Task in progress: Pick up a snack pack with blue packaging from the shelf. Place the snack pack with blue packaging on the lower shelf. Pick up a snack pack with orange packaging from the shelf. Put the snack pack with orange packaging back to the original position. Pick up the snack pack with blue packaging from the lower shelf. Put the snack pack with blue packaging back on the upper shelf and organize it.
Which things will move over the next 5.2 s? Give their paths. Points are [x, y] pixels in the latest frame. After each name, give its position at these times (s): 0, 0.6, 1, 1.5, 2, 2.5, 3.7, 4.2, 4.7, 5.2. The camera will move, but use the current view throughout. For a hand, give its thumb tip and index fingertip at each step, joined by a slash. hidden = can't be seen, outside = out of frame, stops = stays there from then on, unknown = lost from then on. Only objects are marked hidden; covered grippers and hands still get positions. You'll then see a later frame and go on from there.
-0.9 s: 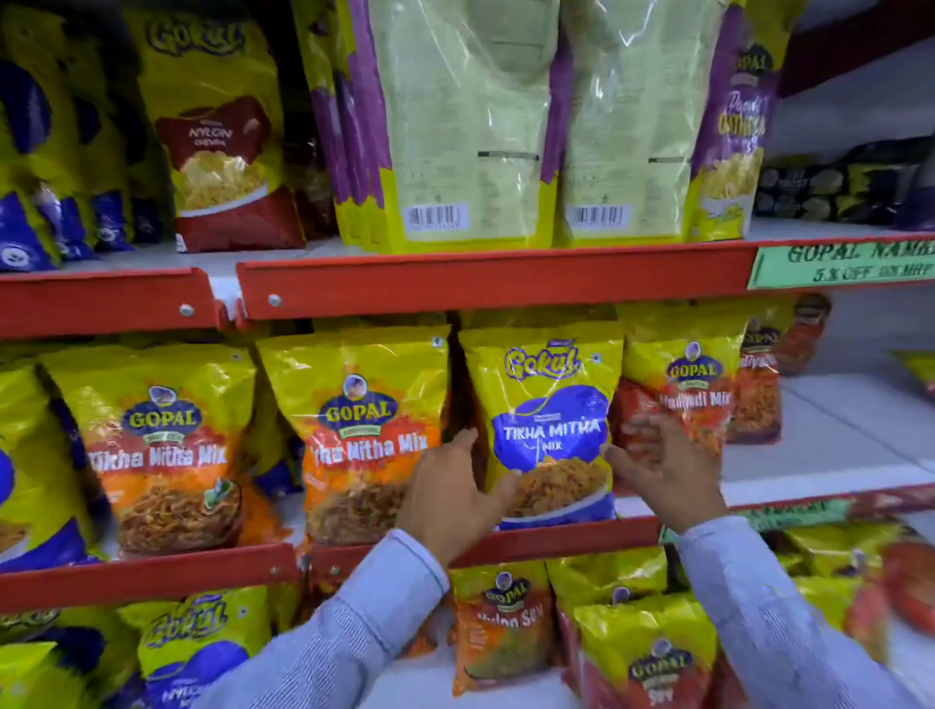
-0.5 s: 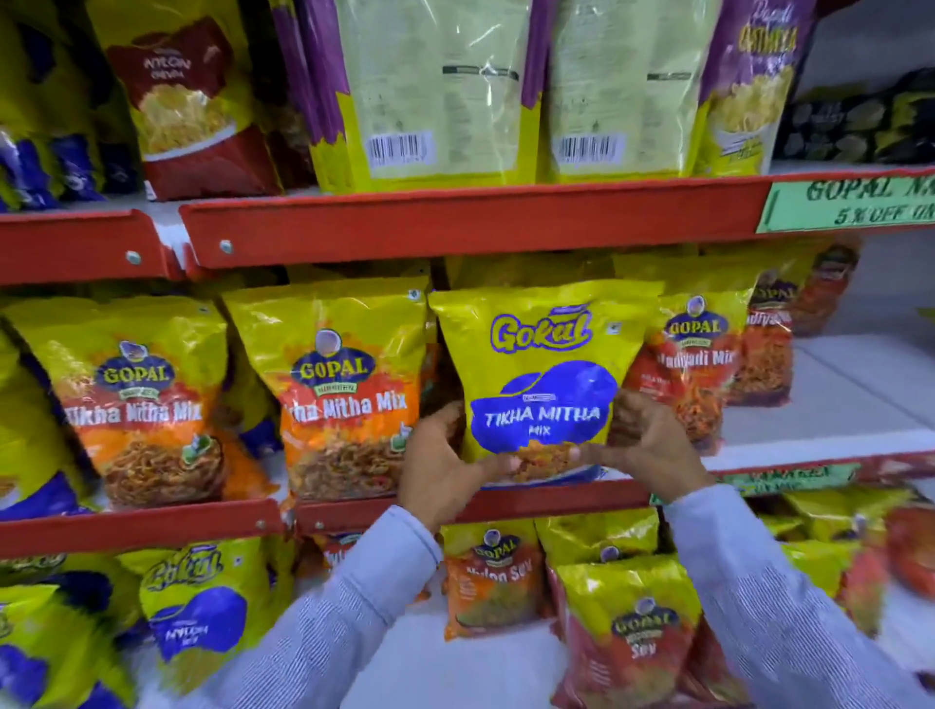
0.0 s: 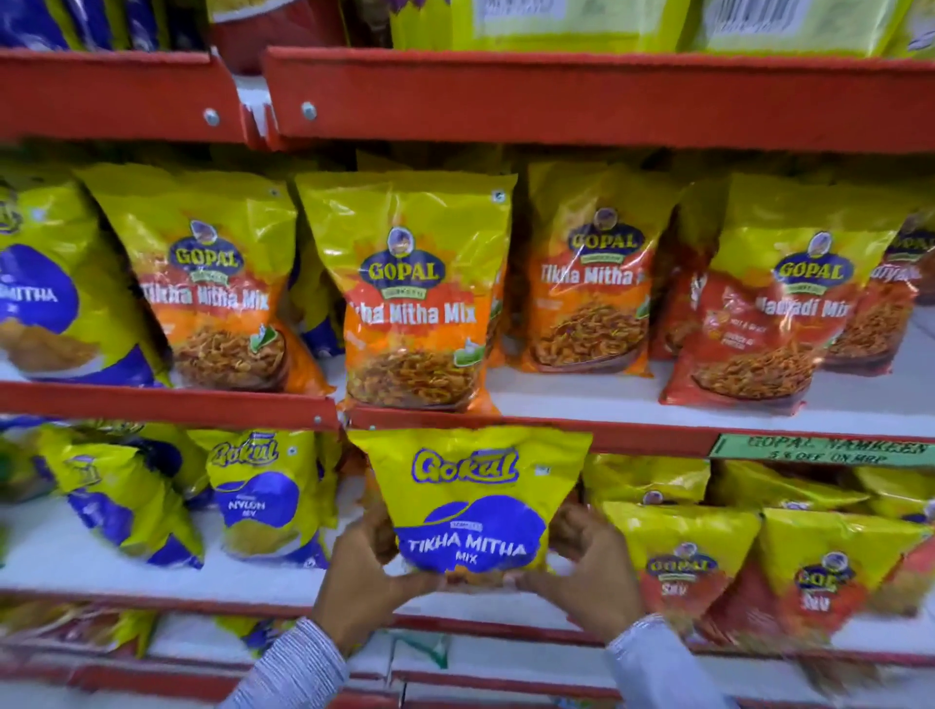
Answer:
yellow and blue Gokul Tikha Mitha Mix pack: [470, 509] [420, 518] [406, 509] [406, 509] [406, 509] [406, 509] [406, 509] [406, 509] [420, 520] [391, 496]
yellow and orange Gopal Tikha Mitha Mix pack: [212, 285] [212, 285] [212, 285] [225, 292] [186, 277] [395, 284] [607, 314] [623, 317] stops
left hand: [444, 587]/[424, 522] [395, 547]/[385, 510] [298, 464]/[298, 410] [214, 364]/[181, 320] [167, 377]/[134, 314] [350, 404]/[326, 323] [591, 399]/[545, 312] [396, 567]/[400, 527] [399, 567]/[396, 521] [371, 549]/[356, 493]
right hand: [512, 587]/[526, 525] [442, 551]/[451, 525] [361, 442]/[343, 394] [231, 359]/[277, 322] [199, 366]/[234, 306] [413, 380]/[434, 335] [642, 364]/[709, 313] [498, 545]/[478, 507] [448, 557]/[453, 521] [425, 549]/[444, 487]

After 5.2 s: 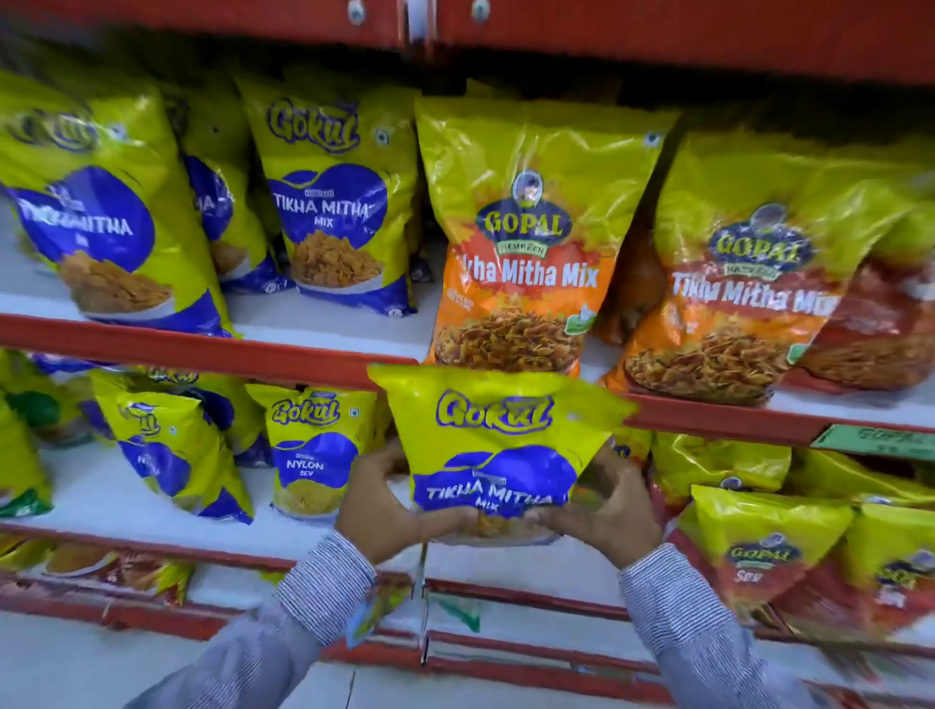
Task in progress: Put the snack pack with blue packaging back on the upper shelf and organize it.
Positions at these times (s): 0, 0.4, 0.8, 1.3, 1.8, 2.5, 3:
yellow and blue Gokul Tikha Mitha Mix pack: [494, 462] [493, 363] [328, 318] [311, 229] [294, 229] [303, 222] [297, 214]
left hand: [475, 516]/[455, 456] [468, 417]/[449, 368] [297, 362]/[293, 326] [289, 260]/[283, 244] [224, 131]/[222, 97] [274, 205]/[273, 142] [342, 254]/[327, 173]
right hand: [528, 518]/[543, 455] [542, 411]/[554, 361] [354, 349]/[379, 321] [326, 260]/[347, 235] [332, 144]/[322, 99] [320, 221]/[316, 147] [420, 237]/[441, 158]

